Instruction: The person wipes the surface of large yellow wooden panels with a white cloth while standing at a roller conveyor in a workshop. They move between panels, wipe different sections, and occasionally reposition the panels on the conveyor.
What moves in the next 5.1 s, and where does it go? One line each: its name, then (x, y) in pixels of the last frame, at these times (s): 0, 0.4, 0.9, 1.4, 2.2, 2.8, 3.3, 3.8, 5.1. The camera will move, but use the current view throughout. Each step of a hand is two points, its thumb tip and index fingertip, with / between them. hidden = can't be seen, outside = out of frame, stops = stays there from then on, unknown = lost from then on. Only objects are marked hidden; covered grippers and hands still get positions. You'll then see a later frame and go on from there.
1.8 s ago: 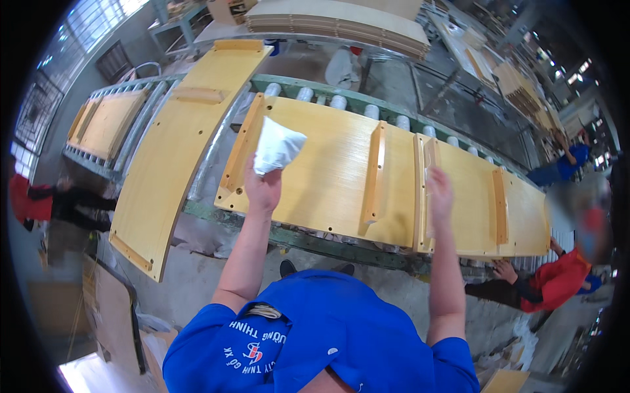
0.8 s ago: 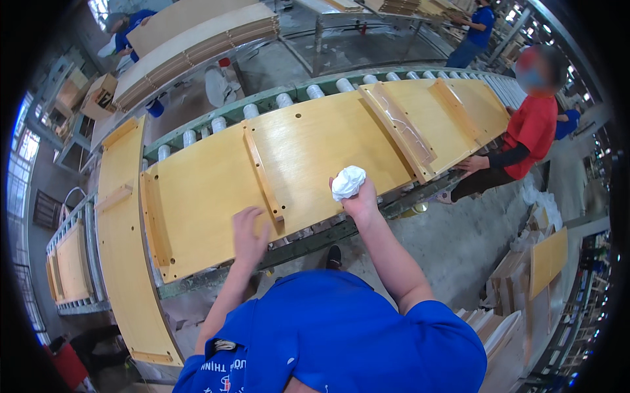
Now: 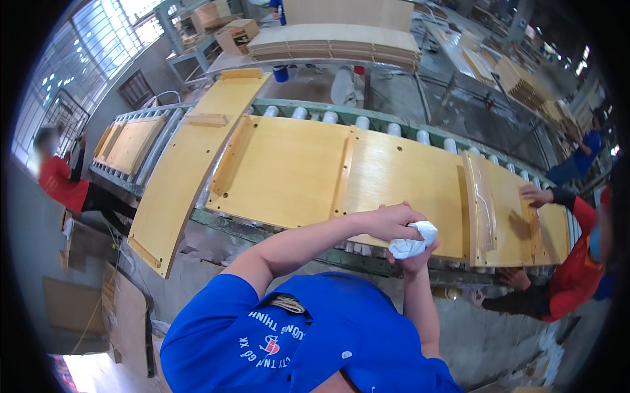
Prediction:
white cloth-like bundle: (413, 241) (420, 244) (464, 272) (502, 268) (507, 256) (496, 198) (491, 180) (492, 195) (506, 251)
yellow wooden panel with battens: (354, 179) (354, 179) (373, 186) (386, 189) (366, 187) (370, 180) stops
left hand: (419, 236)/(422, 232) (369, 220)/(367, 211) (395, 228)/(397, 222) (435, 212)/(437, 198) (419, 204)/(419, 186) (434, 208)/(437, 190) unknown
right hand: (440, 236)/(407, 204) (436, 252)/(413, 225) (474, 278)/(466, 256) (512, 268)/(501, 253) (518, 254)/(508, 241) (498, 194)/(498, 193) (489, 179)/(491, 176) (492, 193)/(493, 193) (511, 251)/(505, 241)

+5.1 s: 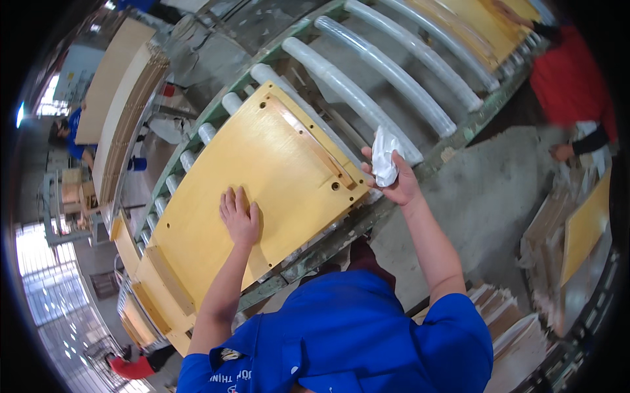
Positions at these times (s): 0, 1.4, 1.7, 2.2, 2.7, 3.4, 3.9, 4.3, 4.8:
white cloth-like bundle: (385, 157) (289, 77) (306, 93) (327, 113) (347, 134) (378, 177) (382, 211) (256, 258) (180, 236)
yellow wooden panel with battens: (231, 201) (220, 227) (221, 225) (222, 227) (221, 228) (223, 224) (218, 232) (201, 253) (205, 253)
left hand: (254, 204)/(240, 188) (260, 203)/(245, 188) (259, 202)/(244, 187) (258, 201)/(243, 186) (259, 200)/(243, 186) (260, 198)/(244, 183) (265, 192)/(258, 177) (164, 266)/(162, 260) (187, 276)/(176, 268)
right hand: (391, 154)/(374, 141) (278, 80)/(289, 67) (296, 95)/(306, 84) (318, 116)/(328, 105) (337, 138)/(349, 128) (372, 180)/(379, 169) (392, 201)/(377, 187) (257, 253)/(243, 244) (171, 237)/(176, 226)

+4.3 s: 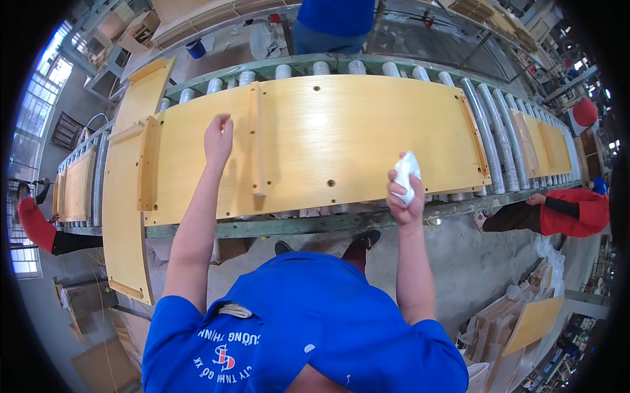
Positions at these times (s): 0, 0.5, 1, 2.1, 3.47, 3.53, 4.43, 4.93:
white cloth-like bundle: (405, 178) (302, 110) (276, 103) (297, 178) (288, 113) (288, 119) (296, 184) (297, 202)
yellow wooden panel with battens: (330, 140) (309, 147) hidden (308, 144) (312, 143) (311, 144) (306, 140) (303, 140)
left hand: (240, 122)/(238, 116) (245, 157)/(238, 139) unknown
right hand: (416, 173)/(399, 160) (296, 102)/(304, 100) (268, 102)/(281, 98) (292, 173)/(298, 163) (279, 111)/(291, 107) (280, 117)/(292, 112) (288, 182)/(296, 174) (292, 201)/(298, 188)

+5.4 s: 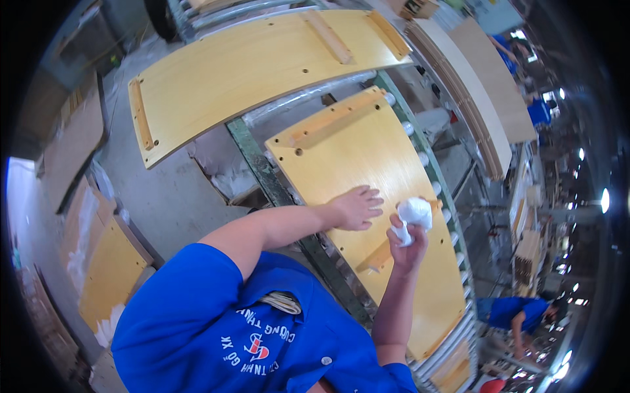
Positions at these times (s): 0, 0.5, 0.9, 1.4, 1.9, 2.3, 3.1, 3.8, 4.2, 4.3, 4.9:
white cloth-like bundle: (411, 216) (304, 121) (289, 127) (309, 120) (348, 102) (352, 100) (388, 86) (335, 113) (319, 119) (328, 113) (381, 82)
left hand: (372, 226)/(381, 212) (375, 225)/(381, 216) (380, 225)/(390, 214) (377, 225)/(384, 218) (374, 227)/(378, 221) (372, 228)/(379, 222) (372, 229)/(376, 225) stops
right hand: (415, 226)/(414, 201) (299, 121)/(304, 111) (281, 134)/(286, 126) (302, 123)/(308, 114) (340, 102)/(349, 98) (345, 100)/(354, 96) (380, 83)/(391, 82) (330, 106)/(335, 106) (311, 112)/(321, 114) (320, 105)/(332, 108) (374, 81)/(385, 81)

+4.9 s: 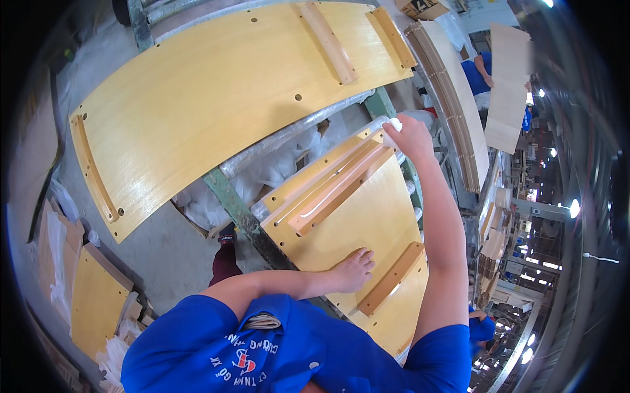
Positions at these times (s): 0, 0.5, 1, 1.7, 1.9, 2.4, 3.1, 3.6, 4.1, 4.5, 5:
white cloth-like bundle: (393, 127) (413, 188) (371, 284) (296, 236) (289, 233) (303, 251) (311, 263) (339, 304) (344, 310) (351, 318) (365, 336)
yellow wooden panel with battens: (379, 265) (377, 255) (373, 250) (373, 256) stops
left hand: (364, 280)/(366, 272) (361, 279)/(368, 269) (354, 274)/(360, 268) (151, 262)/(148, 255) (168, 253)/(165, 246) (174, 247)/(171, 241) (179, 245)/(177, 239) (191, 245)/(188, 238) (198, 245)/(194, 238) (206, 251)/(202, 243) (230, 265)/(226, 257)
right hand: (385, 126)/(396, 123) (426, 179)/(410, 167) (381, 282)/(373, 272) (293, 238)/(303, 225) (285, 235)/(298, 222) (298, 250)/(308, 242) (307, 263)/(315, 257) (339, 301)/(345, 300) (344, 307)/(349, 308) (352, 316)/(356, 315) (368, 334)/(370, 335)

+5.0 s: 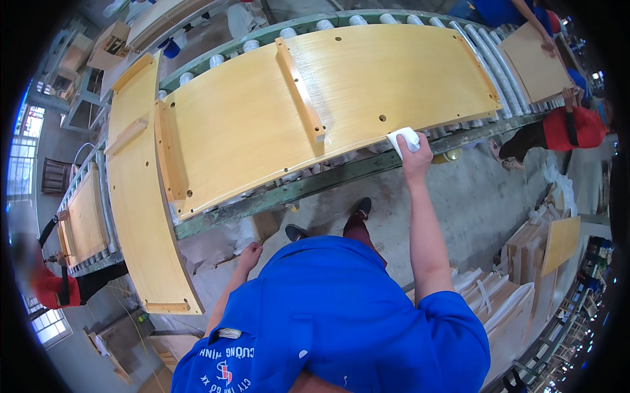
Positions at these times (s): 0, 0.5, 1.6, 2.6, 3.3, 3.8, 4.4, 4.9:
white cloth-like bundle: (404, 140) (406, 137) (468, 121) (500, 115) (503, 113) (492, 127) (476, 195) (454, 240)
yellow wooden panel with battens: (330, 93) (330, 93) (344, 88) (359, 81) (362, 80) (327, 89) (352, 89) (352, 89)
left hand: (264, 244)/(263, 243) (301, 214)/(301, 213) (354, 151)/(352, 123) (352, 153)/(350, 122) (354, 152)/(351, 124) (357, 151)/(351, 128) (332, 234)/(323, 233) (292, 290)/(289, 289)
right hand: (398, 135)/(408, 133) (403, 133)/(411, 130) (466, 116)/(471, 118) (500, 109)/(503, 114) (503, 105)/(509, 112) (502, 126)/(490, 113) (490, 191)/(471, 174) (474, 234)/(454, 222)

